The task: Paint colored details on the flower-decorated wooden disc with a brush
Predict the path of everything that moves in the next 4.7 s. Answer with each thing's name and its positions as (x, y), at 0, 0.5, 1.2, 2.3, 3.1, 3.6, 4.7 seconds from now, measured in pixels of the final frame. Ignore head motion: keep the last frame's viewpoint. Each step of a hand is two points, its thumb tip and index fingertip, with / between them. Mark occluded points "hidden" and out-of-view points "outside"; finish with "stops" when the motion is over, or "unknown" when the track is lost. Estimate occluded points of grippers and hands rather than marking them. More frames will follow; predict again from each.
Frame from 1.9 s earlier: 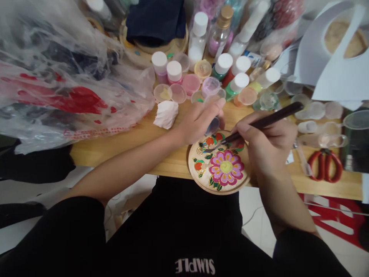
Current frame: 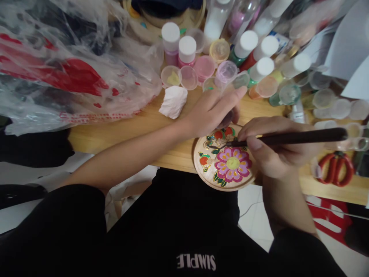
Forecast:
dark-handled palette knife: (277, 139) (279, 139) (278, 140) hidden (298, 101) (291, 101) (270, 134)

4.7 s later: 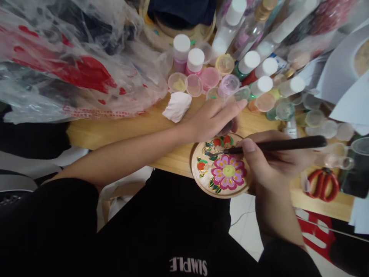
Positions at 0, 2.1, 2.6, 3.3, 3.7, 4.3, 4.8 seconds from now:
dark-handled palette knife: (266, 146) (268, 151) (268, 154) (268, 156) (278, 154) (290, 129) (292, 116)
left hand: (255, 102)/(233, 133) (262, 93)/(232, 137) (254, 97)/(233, 136) (259, 94)/(232, 136) (252, 99)/(232, 136) (255, 98)/(230, 131) (267, 95)/(229, 133)
right hand: (237, 143)/(235, 147) (231, 146)/(233, 149) (236, 148)/(237, 152) (234, 151)/(237, 155) (253, 142)/(251, 145) (275, 118)/(258, 126) (297, 97)/(267, 118)

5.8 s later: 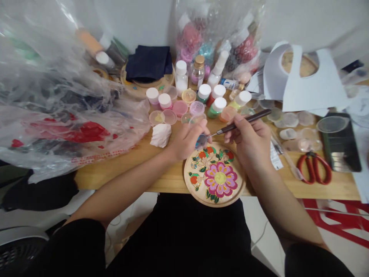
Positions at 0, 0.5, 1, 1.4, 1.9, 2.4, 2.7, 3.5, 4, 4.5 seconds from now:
dark-handled palette knife: (238, 125) (238, 127) (235, 125) (241, 128) (235, 125) (237, 125) (238, 125) (227, 140) (222, 140) (222, 141)
left hand: (214, 114)/(208, 145) (212, 115)/(207, 145) (210, 112)/(205, 143) (205, 107)/(208, 141) (208, 109)/(205, 143) (209, 109)/(206, 142) (204, 116)/(210, 141) (205, 115)/(209, 142) (207, 114)/(208, 141) (207, 108)/(208, 142)
right hand: (234, 110)/(227, 127) (228, 120)/(223, 132) (235, 112)/(225, 130) (231, 119)/(226, 133) (230, 112)/(225, 130) (236, 111)/(229, 127) (235, 112)/(231, 128) (217, 131)/(220, 142) (212, 135)/(213, 145) (213, 136)/(213, 144)

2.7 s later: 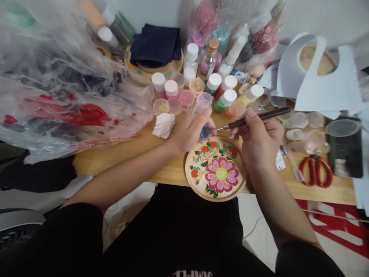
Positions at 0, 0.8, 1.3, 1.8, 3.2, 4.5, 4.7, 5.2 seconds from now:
dark-handled palette knife: (248, 120) (235, 135) (229, 135) (229, 135) (231, 134) (231, 135) stops
left hand: (212, 108)/(215, 135) (212, 108)/(214, 136) (214, 107)/(213, 135) (216, 100)/(213, 136) (216, 105)/(213, 137) (215, 102)/(213, 137) stops
right hand: (247, 105)/(239, 123) (224, 125)/(226, 137) (218, 129)/(218, 139) (219, 130)/(218, 139) (220, 127)/(219, 137) (221, 128)/(220, 137) stops

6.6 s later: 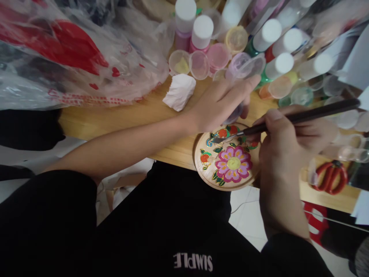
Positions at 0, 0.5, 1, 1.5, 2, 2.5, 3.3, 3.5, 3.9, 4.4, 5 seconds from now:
dark-handled palette knife: (283, 122) (275, 124) (277, 121) (323, 112) (307, 106) (309, 104) (268, 120) (269, 120) (272, 119) (273, 120) (286, 123)
small clear cup of blue paint: (234, 112) (233, 113) (234, 112) (234, 110) (240, 107) (242, 110) (234, 110) stops
left hand: (264, 71)/(241, 120) (278, 58)/(242, 120) (266, 70)/(242, 122) (271, 64)/(243, 118) (293, 63)/(237, 118) (294, 56)/(238, 118) (262, 69)/(243, 119) (257, 70)/(244, 119) (262, 66)/(243, 120) (258, 75)/(243, 119) (267, 70)/(242, 121)
right hand: (267, 110)/(261, 124) (257, 114)/(248, 126) (261, 111)/(250, 124) (334, 91)/(311, 107) (308, 88)/(269, 107) (327, 77)/(287, 106) (256, 108)/(248, 123) (256, 107)/(250, 121) (259, 108)/(253, 120) (258, 109)/(252, 122) (270, 111)/(259, 122)

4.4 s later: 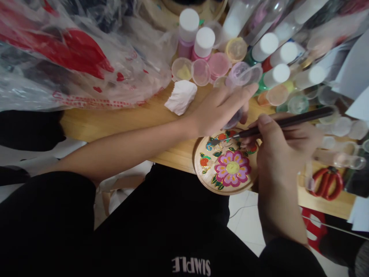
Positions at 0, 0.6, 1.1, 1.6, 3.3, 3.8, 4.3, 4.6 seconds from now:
dark-handled palette knife: (271, 126) (283, 130) (287, 133) (289, 137) (280, 138) (311, 125) (321, 133) (315, 137)
left hand: (257, 84)/(242, 125) (265, 79)/(241, 127) (259, 84)/(240, 126) (262, 80)/(241, 126) (275, 66)/(241, 126) (270, 72)/(241, 125) (278, 68)/(240, 125) (265, 68)/(240, 122)
right hand: (256, 115)/(251, 127) (268, 118)/(257, 128) (270, 120)/(260, 131) (278, 123)/(267, 134) (265, 129)/(249, 138) (308, 111)/(294, 126) (298, 123)/(293, 119) (292, 128)/(284, 125)

